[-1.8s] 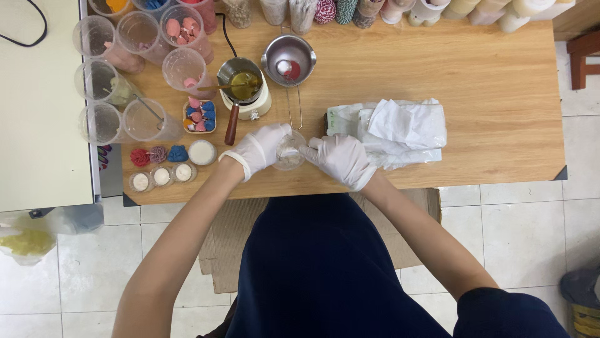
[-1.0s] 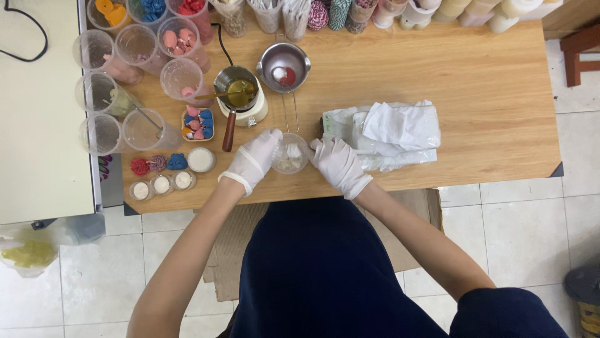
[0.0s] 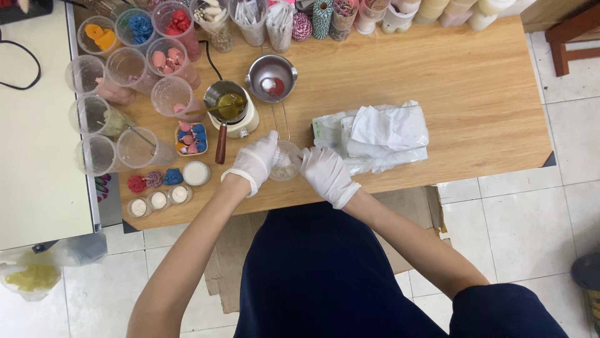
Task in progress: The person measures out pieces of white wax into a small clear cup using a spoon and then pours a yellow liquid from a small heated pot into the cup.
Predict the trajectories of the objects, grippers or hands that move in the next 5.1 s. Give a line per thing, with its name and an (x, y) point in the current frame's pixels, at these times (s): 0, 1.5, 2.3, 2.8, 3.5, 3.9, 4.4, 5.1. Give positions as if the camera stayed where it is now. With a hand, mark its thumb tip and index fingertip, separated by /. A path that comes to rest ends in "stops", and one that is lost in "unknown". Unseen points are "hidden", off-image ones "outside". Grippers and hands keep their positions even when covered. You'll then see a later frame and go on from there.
white plastic spoon: (297, 158) (297, 152) (264, 177) stops
small glass cup of white wax: (278, 158) (243, 166) (258, 190) (257, 178) (257, 191) (257, 198) (282, 197) (206, 184)
white tissue: (386, 127) (386, 127) (324, 162) (205, 201) (157, 220) (243, 211) (254, 204) (342, 161)
left hand: (270, 151)/(269, 149) (256, 188)/(244, 158) (244, 211)/(235, 182) (255, 199)/(228, 171) (242, 200)/(228, 179) (238, 223)/(228, 193) (258, 227)/(253, 194) (200, 188)/(178, 180)
right hand: (306, 160)/(300, 155) (309, 150)/(309, 153) (322, 168)/(312, 158) (243, 198)/(212, 180) (213, 222)/(181, 200) (283, 214)/(246, 202) (267, 201)/(259, 188) (336, 173)/(340, 147)

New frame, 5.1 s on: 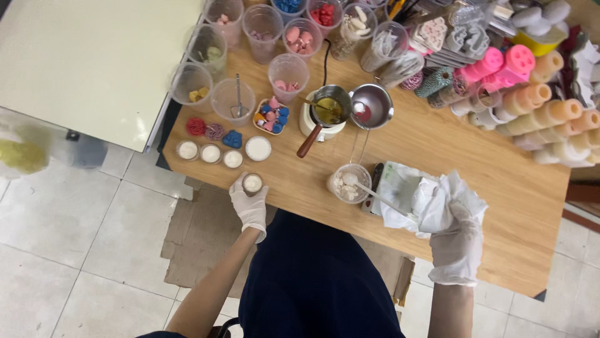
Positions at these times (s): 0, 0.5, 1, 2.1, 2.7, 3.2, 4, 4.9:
clear plastic cup of white wax pieces: (351, 183) (351, 183) (363, 203) (371, 203) stops
white plastic spoon: (366, 189) (366, 189) (389, 210) (397, 211) stops
white tissue: (459, 195) (459, 214) (469, 216) (482, 227) (489, 223) (482, 212) (478, 200) (485, 201)
left hand: (267, 187)/(247, 173) (277, 197)/(252, 184) (376, 222)/(356, 178) (403, 205)/(404, 194) (402, 195)/(402, 194) (389, 214)/(387, 210) (369, 224)/(373, 220) (375, 192)/(371, 186)
right hand: (453, 205)/(459, 183) (461, 213)/(459, 201) (480, 214)/(481, 202) (484, 233)/(490, 222) (483, 234)/(493, 220) (476, 226)/(483, 209) (474, 218)/(480, 200) (479, 215)/(486, 198)

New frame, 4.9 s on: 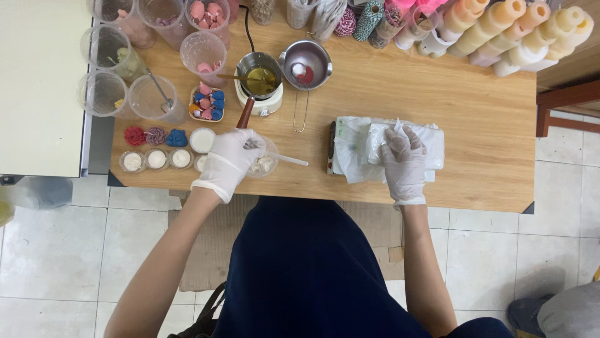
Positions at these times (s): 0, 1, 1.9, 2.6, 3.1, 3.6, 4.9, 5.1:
clear plastic cup of white wax pieces: (262, 159) (255, 171) (188, 190) (189, 180) (109, 29) (154, 52) (29, 139) (29, 139)
white plastic spoon: (283, 158) (281, 172) (215, 185) (216, 171) (139, 22) (178, 49) (56, 118) (56, 118)
white tissue: (396, 134) (308, 127) hidden hidden (282, 186) (277, 185) (282, 168) (269, 184)
left hand: (262, 149)/(259, 143) (261, 180)/(255, 144) (210, 202)/(174, 162) (222, 195)/(158, 148) (142, 46)/outside (171, 74)/(131, 10) (106, 209)/(35, 186) (83, 263)/(18, 261)
right hand: (383, 149)/(386, 131) (309, 147)/(311, 131) (239, 212)/(218, 207) (264, 203)/(253, 196) (293, 191)/(276, 180) (282, 192)/(270, 179) (281, 181)/(277, 163) (281, 193)/(276, 174)

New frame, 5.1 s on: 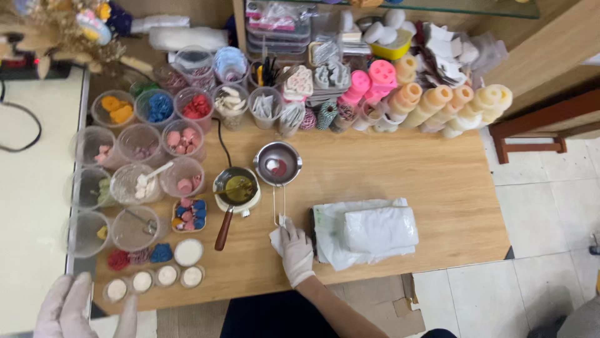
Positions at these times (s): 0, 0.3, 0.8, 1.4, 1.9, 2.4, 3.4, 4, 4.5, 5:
white tissue: (278, 236) (271, 249) (228, 258) outside (217, 310) (226, 289) (238, 263) (234, 264) stops
left hand: (121, 297)/(79, 289) (134, 278)/(121, 258) (122, 312)/(141, 306) (69, 321)/(92, 324) (179, 286)/(176, 287) (213, 257)/(213, 255) (236, 237)/(239, 232) (248, 245)/(249, 242) (250, 224)/(253, 225) (271, 202)/(272, 198)
right hand: (289, 245)/(286, 228) (279, 257)/(277, 240) (234, 261)/(241, 256) outside (214, 308)/(221, 304) (237, 288)/(235, 284) (239, 259)/(243, 260) (238, 261)/(242, 265) stops

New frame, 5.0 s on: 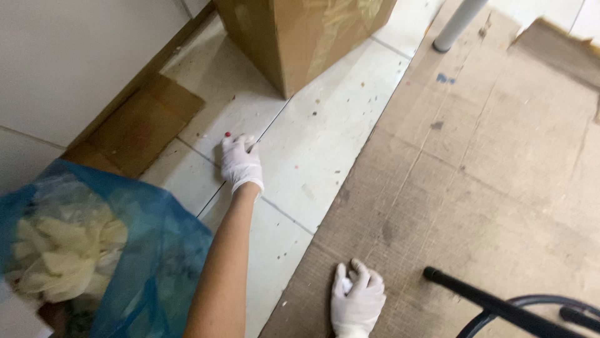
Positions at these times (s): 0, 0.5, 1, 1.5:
left hand: (257, 144)/(250, 137) (283, 159)/(288, 162) (227, 130)/(215, 124) (264, 162)/(274, 171)

